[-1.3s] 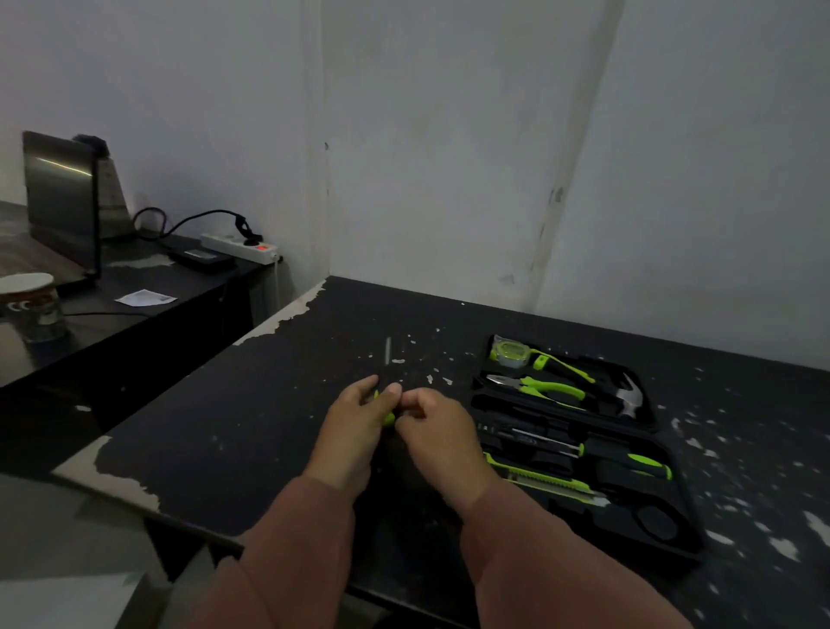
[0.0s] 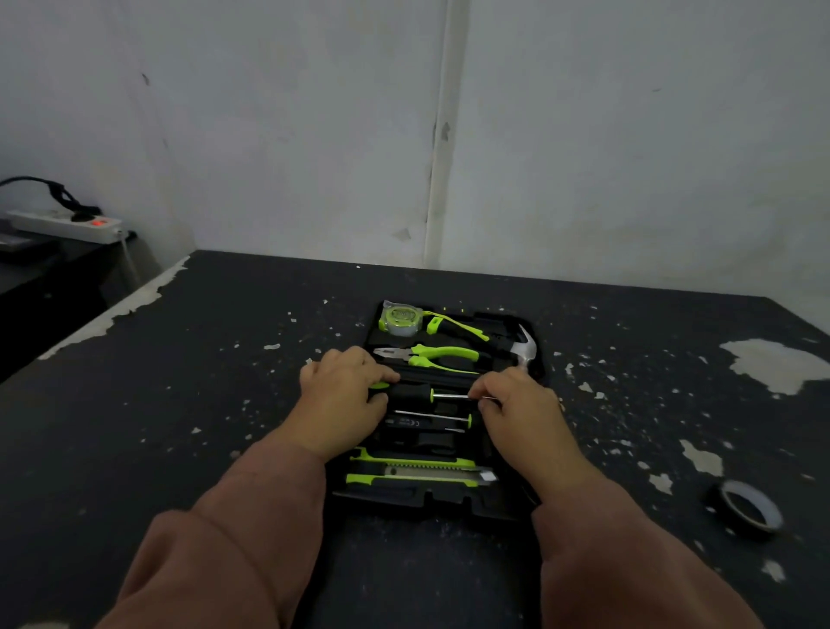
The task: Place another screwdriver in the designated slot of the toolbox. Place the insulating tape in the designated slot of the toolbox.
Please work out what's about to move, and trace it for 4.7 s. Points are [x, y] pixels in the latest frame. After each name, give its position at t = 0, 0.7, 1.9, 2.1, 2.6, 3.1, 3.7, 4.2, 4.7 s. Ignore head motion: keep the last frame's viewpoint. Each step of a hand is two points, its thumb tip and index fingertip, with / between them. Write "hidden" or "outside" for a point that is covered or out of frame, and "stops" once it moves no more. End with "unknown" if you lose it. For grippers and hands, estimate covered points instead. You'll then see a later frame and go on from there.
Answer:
roll of black insulating tape: [748, 507] [748, 507] [748, 507] [714, 496] [625, 468] [540, 473] [534, 475] hidden hidden
left hand: [390, 385]/[403, 365] [395, 376]/[402, 373] [533, 454]/[515, 403] [534, 454]/[514, 402] [514, 444]/[514, 406] [528, 471]/[536, 448] [526, 476]/[537, 450] [510, 445]/[526, 423] [392, 315]/[369, 299]
right hand: [486, 398]/[466, 394] [478, 398]/[470, 408] [664, 487]/[656, 464] [715, 511]/[711, 478] [641, 498]/[623, 472] [567, 515]/[541, 506] [539, 503]/[533, 493] [523, 452]/[524, 445] [434, 356]/[450, 333]

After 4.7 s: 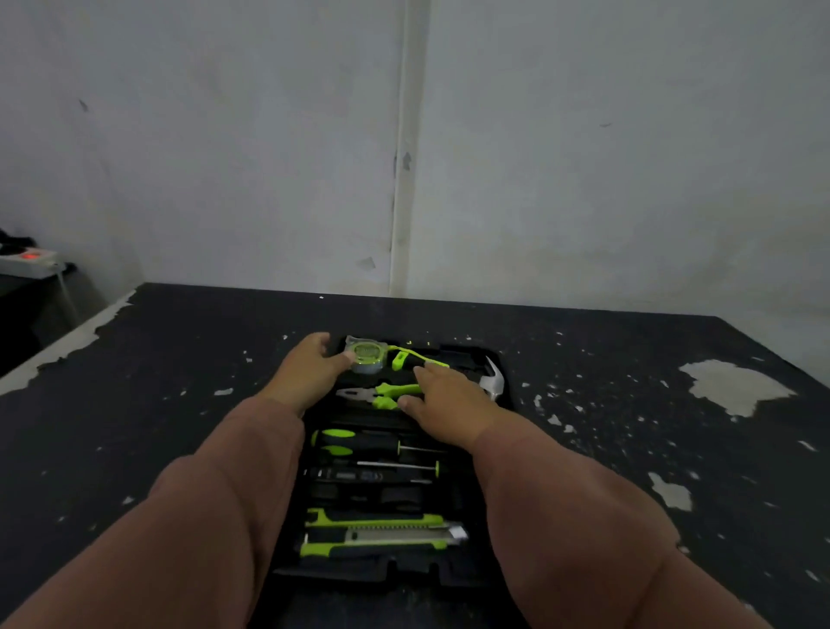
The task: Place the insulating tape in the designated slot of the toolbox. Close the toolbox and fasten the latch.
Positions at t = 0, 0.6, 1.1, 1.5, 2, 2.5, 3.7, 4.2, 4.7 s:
black toolbox with green latch: [399, 444] [396, 449] [391, 437] [401, 453] [438, 539] [437, 531] [433, 505] [435, 494] [435, 494]
left hand: [355, 354]/[330, 336] [369, 341]/[356, 353] [363, 323]/[352, 304] [348, 342]/[353, 287] [313, 583]/[366, 486] [329, 626]/[357, 516] [444, 604]/[393, 453] [424, 551]/[384, 467] [421, 548]/[385, 466]
right hand: [399, 398]/[416, 370] [406, 386]/[426, 353] [400, 371]/[422, 324] [405, 373]/[430, 353] [455, 491]/[455, 453] [497, 590]/[478, 558] [459, 578]/[465, 483] [453, 552]/[467, 487] [462, 520]/[470, 491]

